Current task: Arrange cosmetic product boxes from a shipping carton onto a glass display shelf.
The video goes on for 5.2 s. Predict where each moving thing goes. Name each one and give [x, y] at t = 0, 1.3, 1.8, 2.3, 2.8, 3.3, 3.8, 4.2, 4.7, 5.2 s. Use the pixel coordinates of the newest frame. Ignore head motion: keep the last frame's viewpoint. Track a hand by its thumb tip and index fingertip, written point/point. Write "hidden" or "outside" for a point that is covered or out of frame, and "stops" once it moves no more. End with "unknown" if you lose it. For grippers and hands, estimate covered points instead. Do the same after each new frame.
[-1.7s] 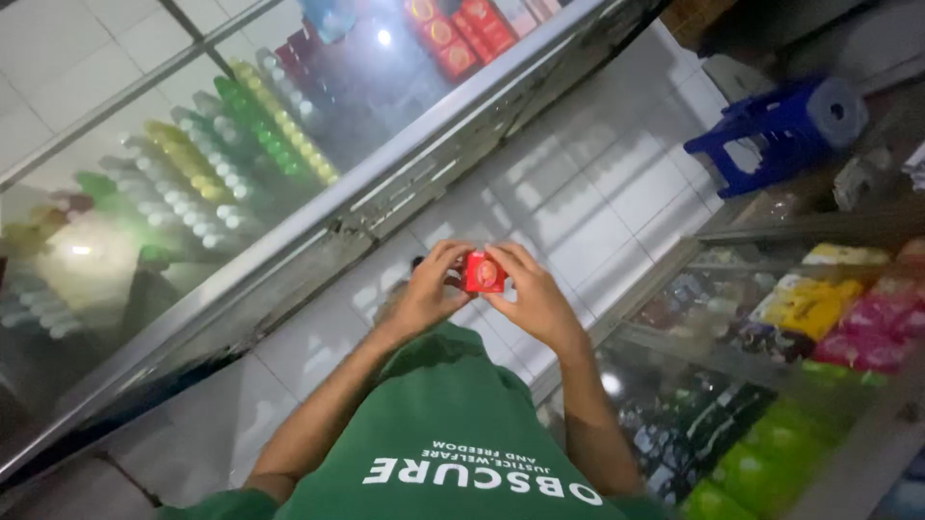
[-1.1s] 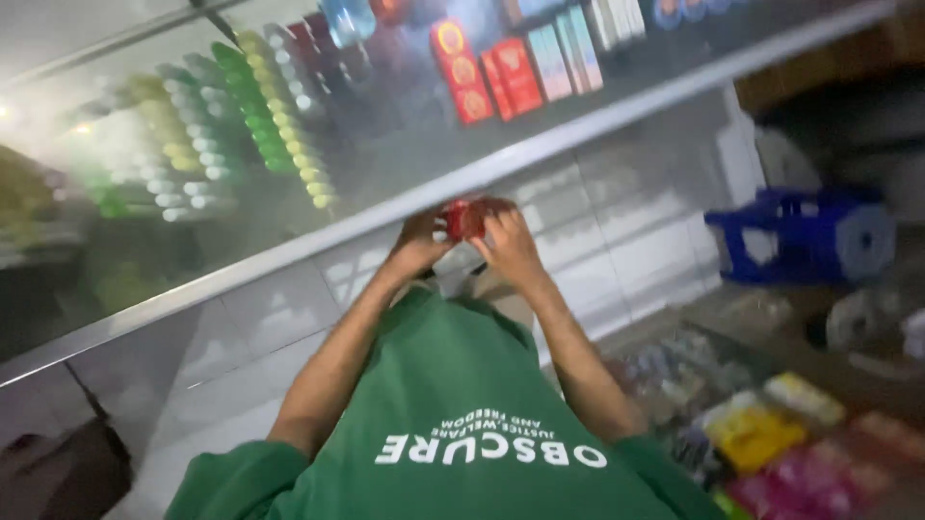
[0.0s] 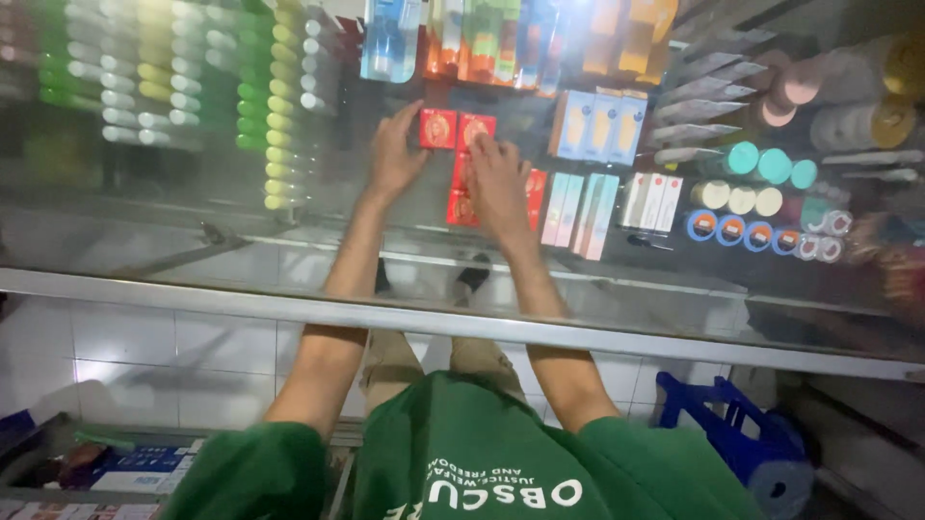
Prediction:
red pearl cream box: [438, 129] [446, 123] [447, 118] [542, 216] stops
left hand: [429, 153]/[421, 102] [442, 136]/[429, 94] [443, 134]/[430, 93] [430, 122]/[399, 80] [399, 291]/[400, 276] [225, 467]/[227, 468] outside outside outside outside
right hand: [468, 167]/[468, 145] [471, 165]/[474, 150] [472, 160]/[473, 142] [475, 157]/[470, 136] [455, 328]/[450, 316] [211, 515]/[210, 510] outside outside outside outside

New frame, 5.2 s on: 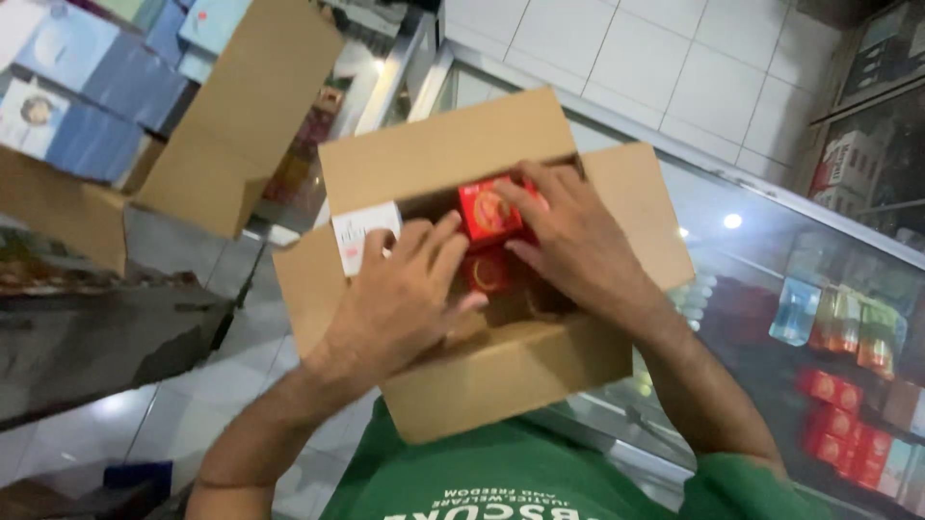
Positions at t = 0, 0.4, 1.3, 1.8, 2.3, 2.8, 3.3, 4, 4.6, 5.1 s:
red pearl cream box: [491, 211] [488, 204] [509, 234] [474, 421] outside outside outside [823, 441] [839, 433] [836, 428]
left hand: [483, 297]/[459, 237] [485, 291]/[466, 230] [468, 361]/[443, 261] [430, 465]/[421, 357] outside outside outside [803, 446]/[793, 406] [807, 442]/[805, 409] [804, 432]/[800, 403]
right hand: [511, 243]/[500, 184] [510, 229]/[498, 185] [520, 266]/[503, 249] [459, 448]/[483, 453] outside outside outside [890, 435]/[884, 426] [869, 420]/[873, 422] [851, 408]/[861, 414]

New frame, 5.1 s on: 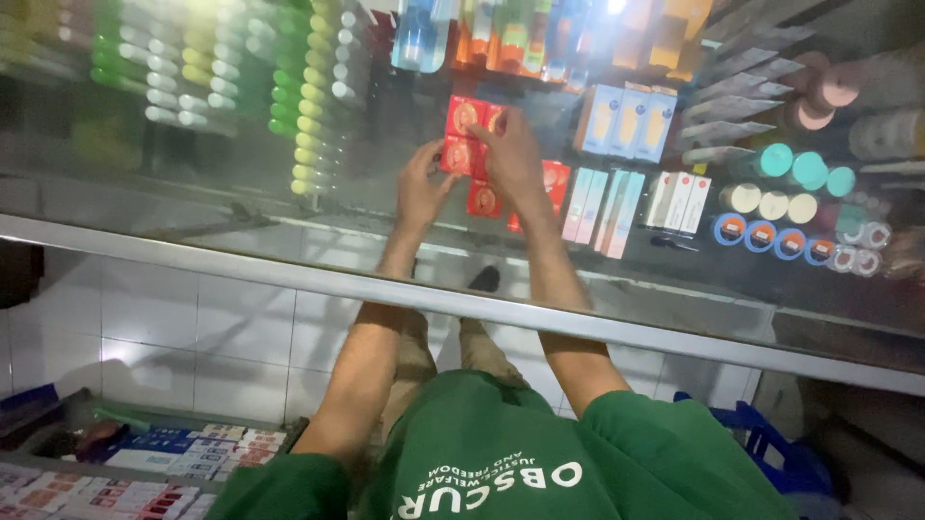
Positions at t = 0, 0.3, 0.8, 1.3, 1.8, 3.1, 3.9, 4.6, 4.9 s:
red pearl cream box: [458, 156] [456, 156] [454, 156] [569, 234] stops
left hand: [457, 175]/[444, 142] [455, 179]/[442, 145] [453, 175]/[440, 143] [431, 214]/[398, 184] [355, 366]/[352, 366] outside outside outside outside
right hand: [469, 125]/[496, 131] [462, 129]/[490, 132] [474, 143]/[475, 136] [484, 185]/[477, 150] [355, 386]/[359, 387] outside outside outside outside

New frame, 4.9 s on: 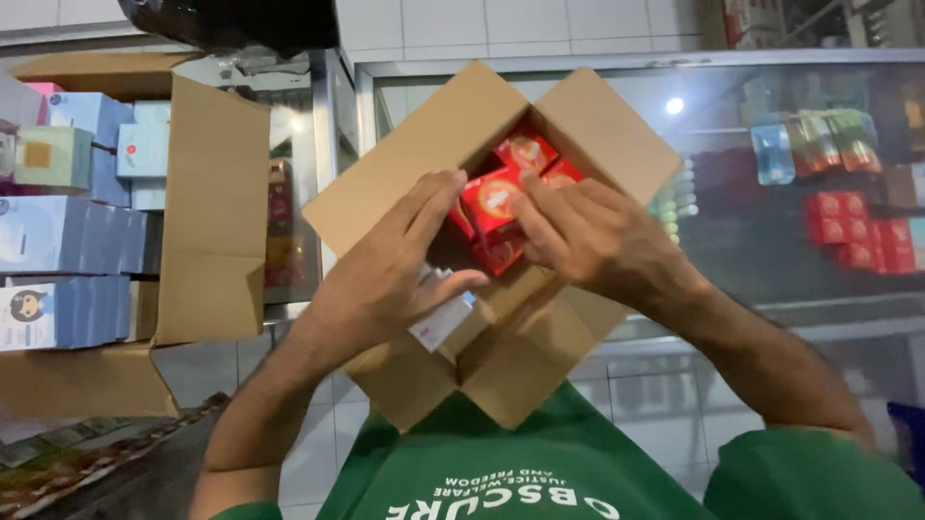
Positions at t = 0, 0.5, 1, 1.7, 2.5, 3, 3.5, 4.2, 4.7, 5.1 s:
red pearl cream box with price sticker: [496, 201] [729, 351] outside [845, 427] [845, 270] [849, 264] [849, 258] [865, 264] outside outside
left hand: [480, 284]/[460, 177] [706, 455]/[723, 309] outside [848, 431]/[831, 398] [853, 278]/[837, 266] [862, 268]/[835, 263] [860, 262]/[831, 257] [879, 261]/[857, 245] [915, 256]/[904, 244] [863, 344]/[807, 348]
right hand: [531, 226]/[523, 192] [740, 410]/[804, 418] outside [873, 462]/[909, 431] outside [901, 253]/[872, 234] [888, 243]/[870, 230] [876, 245]/[865, 240] outside [901, 375]/[876, 368]

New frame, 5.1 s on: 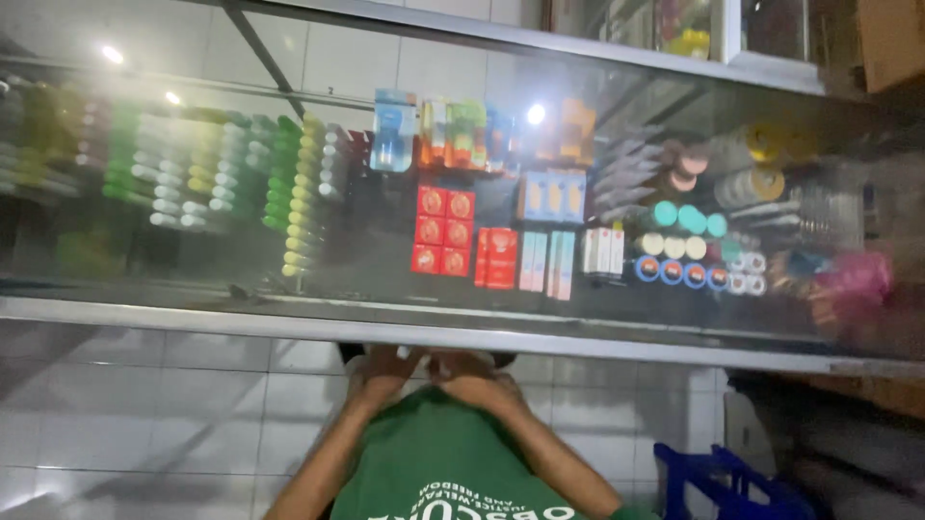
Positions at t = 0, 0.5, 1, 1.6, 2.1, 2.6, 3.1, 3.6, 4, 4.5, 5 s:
red pearl cream box: hidden hidden hidden outside outside outside outside outside [106, 478] outside [411, 471]
left hand: [423, 343]/[402, 345] [253, 455]/[267, 439] outside outside outside outside outside outside outside outside [389, 514]/[397, 471]
right hand: [433, 374]/[436, 368] [283, 459]/[260, 439] outside outside outside outside outside outside outside outside outside/[414, 503]

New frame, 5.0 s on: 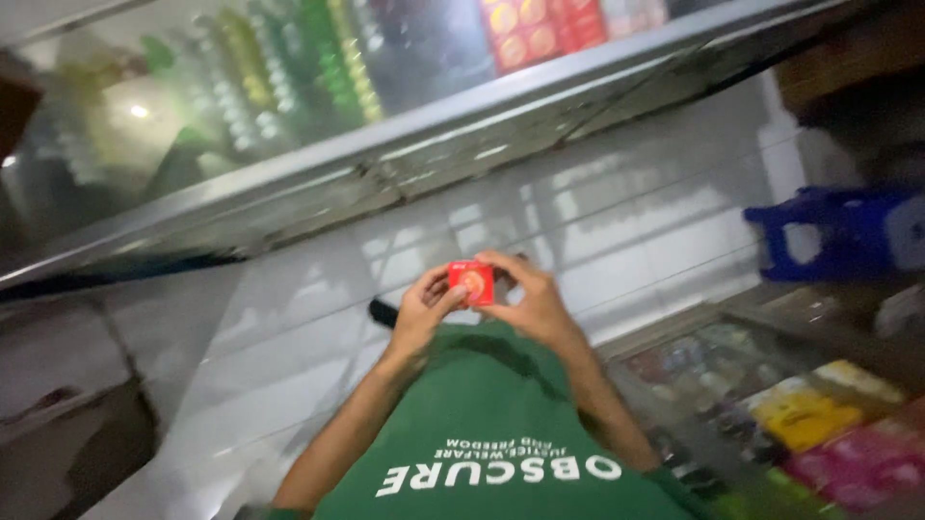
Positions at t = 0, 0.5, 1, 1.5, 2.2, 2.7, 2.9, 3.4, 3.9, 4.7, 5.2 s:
red pearl cream box: [471, 283] [443, 117] [444, 63] [455, 71] [450, 51] [444, 66] [421, 66] stops
left hand: [464, 291]/[456, 266] [454, 88]/[446, 87] [467, 10]/[449, 3] [474, 3]/[461, 6] outside outside/[440, 5] [447, 9]/[431, 28] [530, 144]/[522, 137] [470, 201]/[468, 210] [230, 414]/[240, 406] outside
right hand: [476, 307]/[481, 260] [541, 103]/[548, 87] outside outside outside outside outside [561, 121]/[554, 114] [478, 182]/[484, 180] [228, 360]/[226, 354] outside

